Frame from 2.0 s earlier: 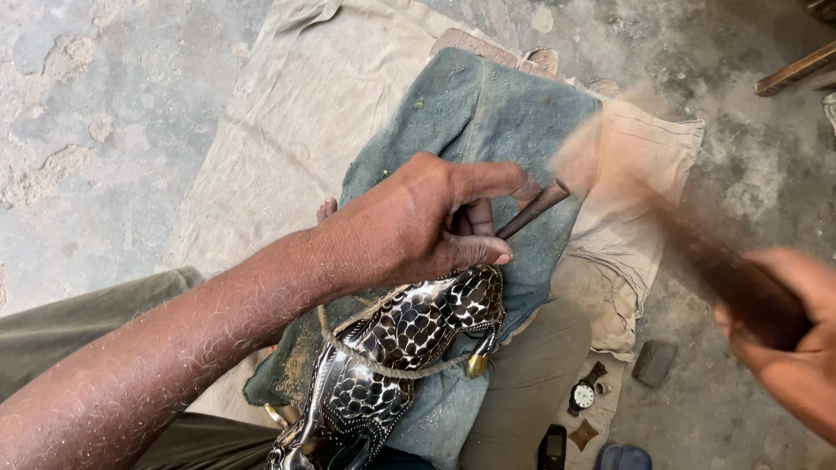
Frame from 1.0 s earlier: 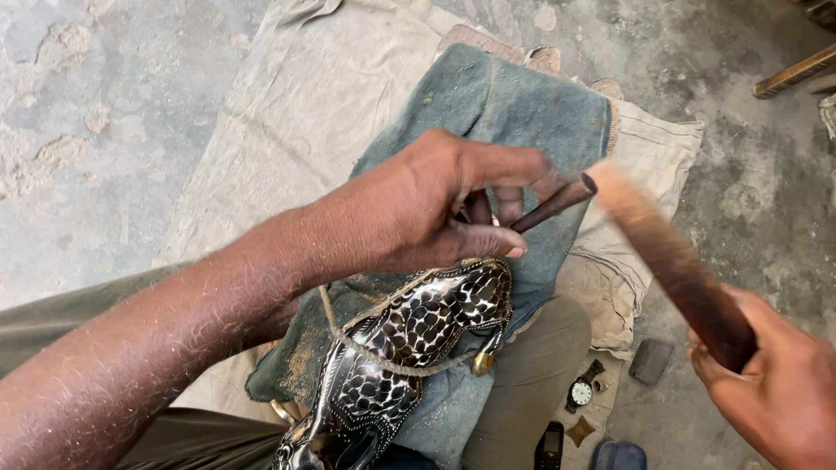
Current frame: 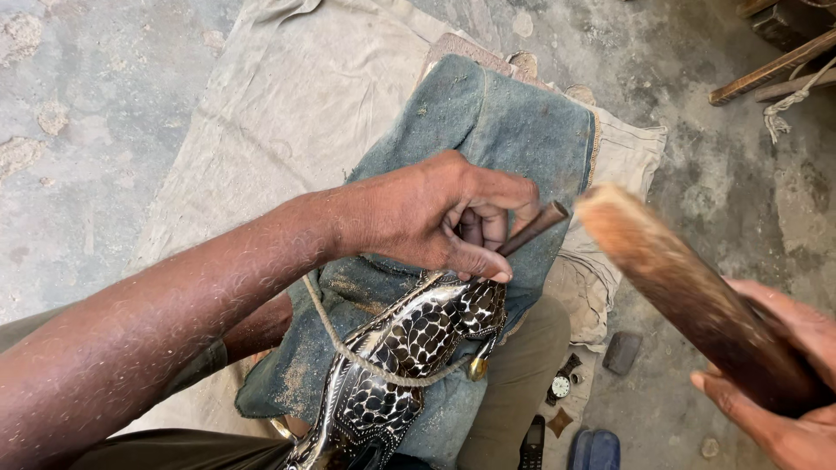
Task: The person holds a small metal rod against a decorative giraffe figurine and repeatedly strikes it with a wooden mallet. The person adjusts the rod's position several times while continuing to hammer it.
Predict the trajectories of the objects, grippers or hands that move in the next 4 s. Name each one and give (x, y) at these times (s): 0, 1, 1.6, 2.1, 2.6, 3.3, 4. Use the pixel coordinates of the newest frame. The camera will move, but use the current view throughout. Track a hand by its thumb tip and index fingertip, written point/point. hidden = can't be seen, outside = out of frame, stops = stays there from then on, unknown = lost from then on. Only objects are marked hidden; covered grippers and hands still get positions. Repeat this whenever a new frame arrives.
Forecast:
small metal rod: (519, 240) (515, 238) (510, 243) (514, 242) (514, 248) (505, 254) (495, 214)
wooden mallet stick: (705, 307) (788, 254) (761, 240) (772, 301) (739, 237) (785, 334) (522, 371)
left hand: (506, 279)/(498, 242) (502, 282)/(501, 244) (497, 281)/(531, 234) (495, 284)/(510, 243) (500, 284)/(530, 244) (496, 281)/(496, 256) (487, 251)/(489, 235)
right hand: (702, 381)/(712, 312) (694, 330)/(710, 286) (688, 335)/(711, 324) (694, 328)/(719, 306) (684, 339)/(713, 310) (687, 350)/(710, 303) (491, 403)/(502, 377)

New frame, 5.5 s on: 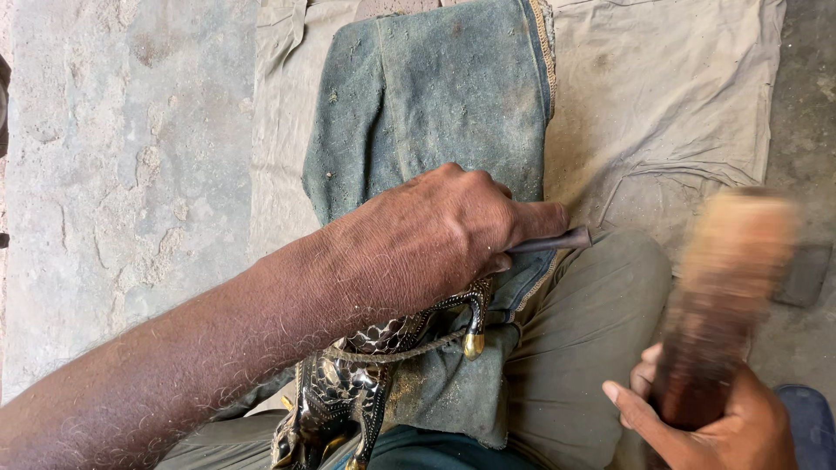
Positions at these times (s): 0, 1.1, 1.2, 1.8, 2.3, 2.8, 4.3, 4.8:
small metal rod: (533, 245) (527, 260) (532, 236) (489, 208) (495, 212) (497, 214) (509, 223) (510, 225)
wooden mallet stick: (718, 320) (639, 328) (708, 331) (758, 221) (758, 185) (706, 211) (755, 225) (758, 221)
left hand: (517, 248)/(576, 215) (513, 229)/(560, 227) (516, 238)/(557, 214) (480, 242)/(505, 183) (482, 247)/(512, 186) (491, 238)/(523, 182) (493, 254)/(545, 192) (490, 255)/(544, 204)
right hand: (621, 393)/(650, 362) (609, 400)/(628, 367) (613, 390)/(630, 368) (663, 315)/(686, 273) (675, 297)/(679, 249) (683, 299)/(697, 243) (680, 316)/(703, 269) (660, 313)/(691, 263)

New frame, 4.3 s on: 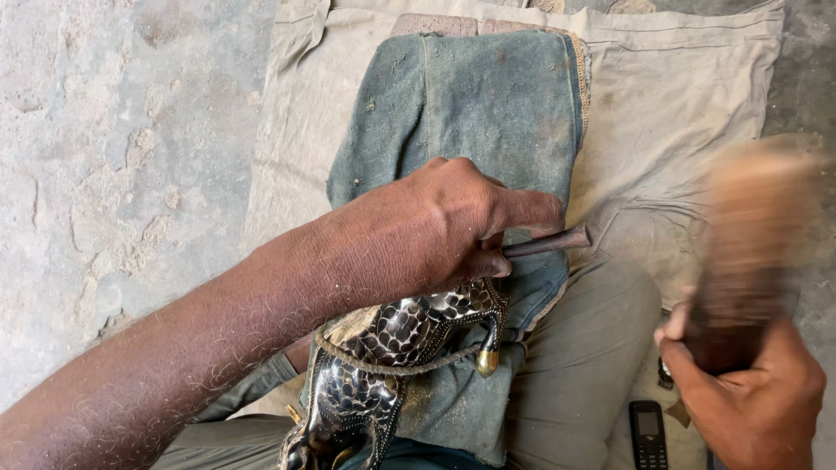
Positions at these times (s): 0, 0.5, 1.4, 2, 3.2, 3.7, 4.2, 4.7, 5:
small metal rod: (533, 247) (535, 249) (536, 243) (505, 180) (501, 261) (508, 274) (507, 278) (508, 284) (514, 282)
wooden mallet stick: (745, 268) (751, 265) (779, 329) (693, 306) (724, 328) outside (752, 336) (675, 357) (785, 363)
left hand: (515, 276)/(570, 221) (513, 277)/(570, 233) (523, 269)/(581, 216) (501, 230)/(525, 172) (493, 295)/(521, 243) (492, 300)/(530, 252) (497, 300)/(548, 262) (498, 310)/(548, 271) (502, 307)/(553, 262)
right hand: (671, 347)/(695, 305) (655, 343)/(687, 299) (678, 337)/(722, 313) (629, 367)/(644, 329) (684, 422)/(701, 377) (686, 415)/(724, 377) (684, 419)/(728, 395) (668, 433)/(695, 391) (656, 428)/(665, 369)

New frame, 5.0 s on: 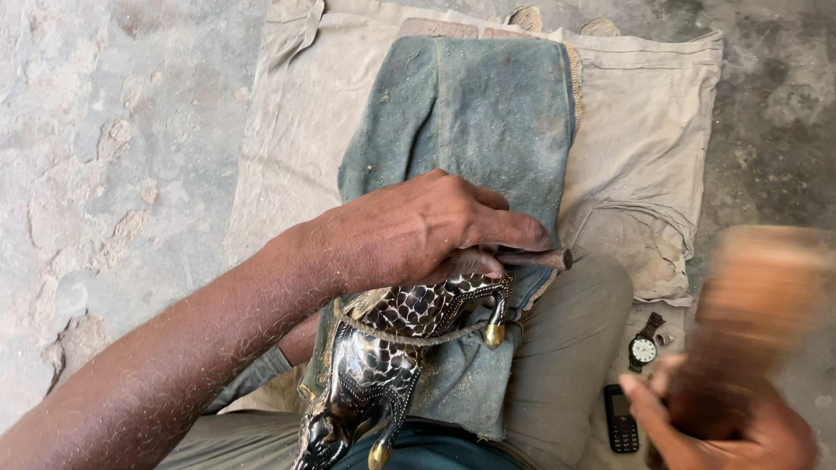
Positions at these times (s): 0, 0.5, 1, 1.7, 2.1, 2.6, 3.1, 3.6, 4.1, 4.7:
small metal rod: (520, 258) (518, 261) (520, 256) (503, 223) (492, 214) (496, 219) (498, 216) (496, 223) (501, 224) (508, 235)
wooden mallet stick: (738, 333) (628, 335) (757, 407) (725, 295) (666, 236) (722, 155) (706, 142) (533, 186) (766, 214) (690, 264)
left hand: (510, 280)/(553, 240) (505, 285)/(557, 246) (508, 274)/(559, 243) (495, 254)/(505, 211) (499, 241)/(515, 195) (488, 249)/(502, 199) (494, 243)/(511, 193) (488, 247)/(506, 202) (490, 249)/(513, 198) (498, 256)/(528, 210)
right hand: (633, 399)/(639, 346) (626, 403)/(648, 367) (654, 357)/(673, 371) (637, 370)/(663, 315) (678, 318)/(705, 260) (668, 271)/(678, 219) (631, 245)/(650, 188) (608, 262)/(607, 207) (656, 278)/(681, 242) (661, 334)/(685, 285)

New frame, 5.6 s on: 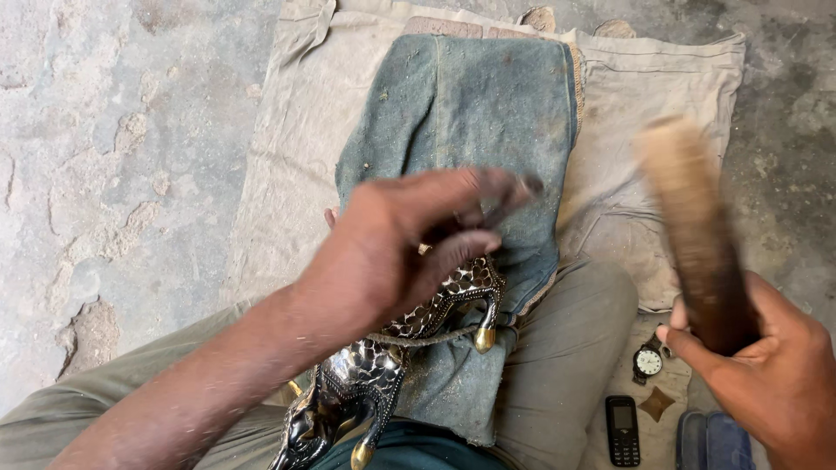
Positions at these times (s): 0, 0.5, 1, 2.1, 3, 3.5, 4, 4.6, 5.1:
small metal rod: (500, 209) (497, 209) (507, 213) (510, 221) (525, 221) (513, 213) stops
wooden mallet stick: (699, 242) (758, 257) (670, 227) (690, 259) (652, 278) (718, 194) (654, 187) (728, 205) (772, 259)
left hand: (507, 233)/(526, 189) (493, 242)/(506, 192) (495, 240)/(527, 189) (505, 244)/(543, 193) (520, 245)/(543, 201) (503, 240)/(522, 193) (500, 243)/(527, 194) (501, 244)/(528, 190) (504, 241)/(534, 187)
right hand: (673, 337)/(685, 302) (678, 339)/(707, 288) (678, 313)/(700, 258) (686, 342)/(705, 298) (610, 348)/(625, 310) (663, 304)/(681, 268) (645, 292)/(655, 249) (681, 292)/(709, 254) (682, 306)/(699, 266)

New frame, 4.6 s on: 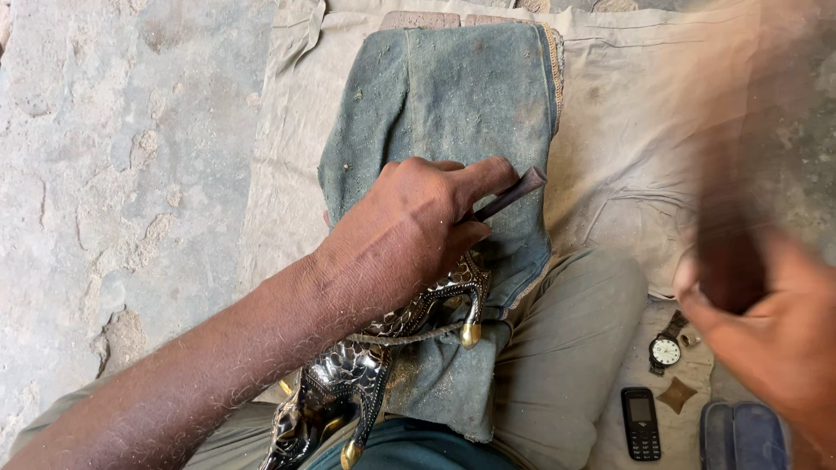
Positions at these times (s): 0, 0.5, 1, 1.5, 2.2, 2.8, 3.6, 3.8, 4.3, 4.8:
small metal rod: (496, 205) (502, 207) (505, 210) (506, 215) (275, 312) (412, 192) (480, 213) (479, 188) (505, 226) (511, 231)
wooden mallet stick: (731, 183) (786, 239) (763, 204) (660, 252) (600, 340) (608, 341) (693, 237) (757, 311) (633, 319) (714, 267)
left hand: (486, 238)/(510, 182) (488, 235)/(516, 177) (482, 236)/(516, 181) (486, 236)/(531, 184) (279, 312)/(272, 309) (413, 243)/(408, 222) (477, 240)/(512, 192) (481, 215)/(506, 168) (495, 255)/(528, 195) (499, 247)/(541, 199)
right hand: (684, 278)/(714, 237) (689, 294)/(705, 250) (671, 317)/(686, 276) (656, 343)/(679, 287) (561, 381)/(580, 367) (574, 376)/(590, 359) (664, 348)/(705, 285) (636, 347)/(665, 328) (580, 373)/(601, 335) (629, 336)/(651, 295)

